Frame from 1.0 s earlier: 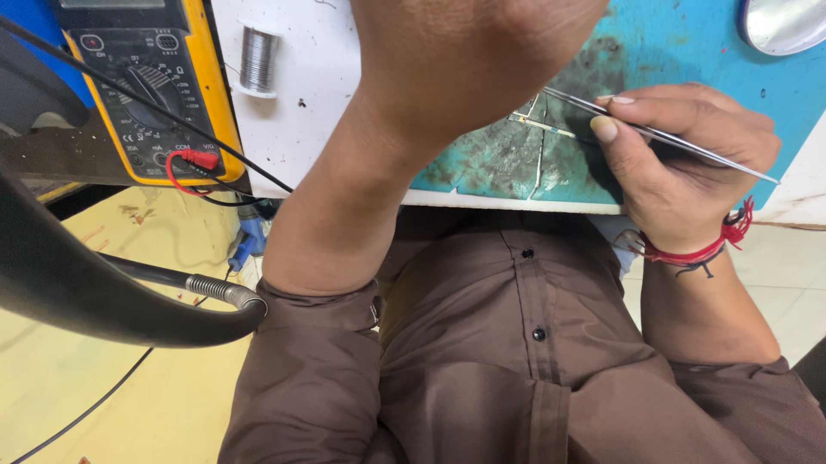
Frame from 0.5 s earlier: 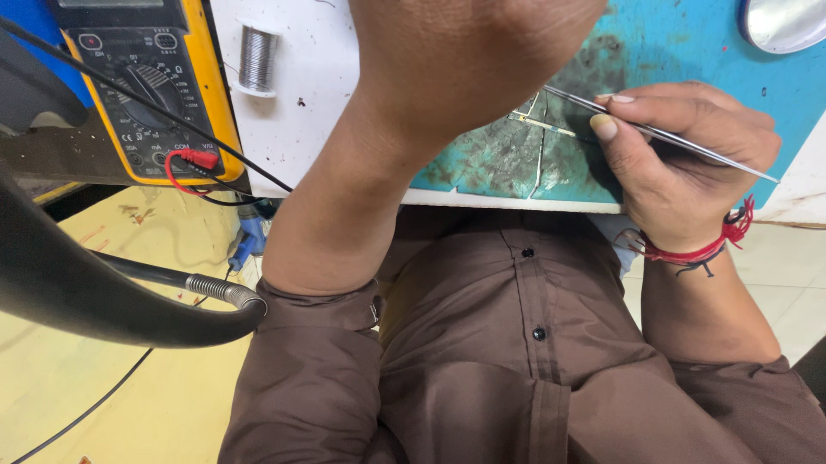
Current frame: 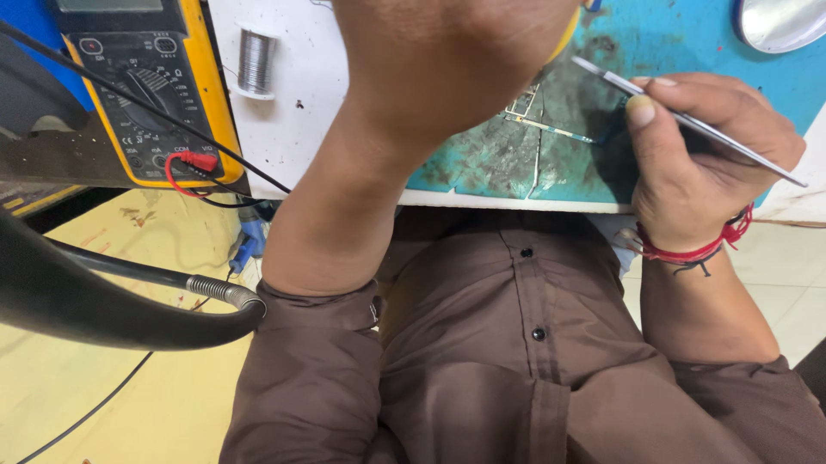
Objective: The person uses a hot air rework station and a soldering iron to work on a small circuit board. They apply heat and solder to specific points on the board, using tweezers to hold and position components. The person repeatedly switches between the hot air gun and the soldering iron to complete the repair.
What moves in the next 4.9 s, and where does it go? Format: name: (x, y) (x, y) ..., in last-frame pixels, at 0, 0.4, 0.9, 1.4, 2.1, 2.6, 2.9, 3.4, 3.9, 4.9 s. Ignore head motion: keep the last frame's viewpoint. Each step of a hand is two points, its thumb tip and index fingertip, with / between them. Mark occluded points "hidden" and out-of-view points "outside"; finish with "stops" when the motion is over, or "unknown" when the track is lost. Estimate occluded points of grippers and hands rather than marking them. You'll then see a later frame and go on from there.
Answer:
black and yellow hot air gun: (564, 36) (523, 76) (85, 339) (13, 193) (58, 136) stops
metal tweezers: (689, 122) (678, 111) (685, 135) (670, 150) (685, 132) (680, 138) (678, 139) stops
small green circuit board: (523, 103) (523, 103) (523, 103) (523, 103) (523, 103) (541, 79) stops
left hand: (310, 35)/(327, 35) (318, 81)/(335, 73) outside/(12, 394) (0, 260)/outside (229, 237)/(272, 205) (529, 140)/(526, 122) (525, 138)/(525, 127) (520, 138)/(522, 129) (519, 141)/(521, 131) (525, 135)/(524, 110)
right hand: (639, 108)/(648, 98) (627, 91)/(643, 80) (632, 119)/(665, 98) (622, 138)/(652, 116) (637, 121)/(663, 94) (630, 119)/(648, 102) (625, 124)/(648, 106) (623, 124)/(645, 106) stops

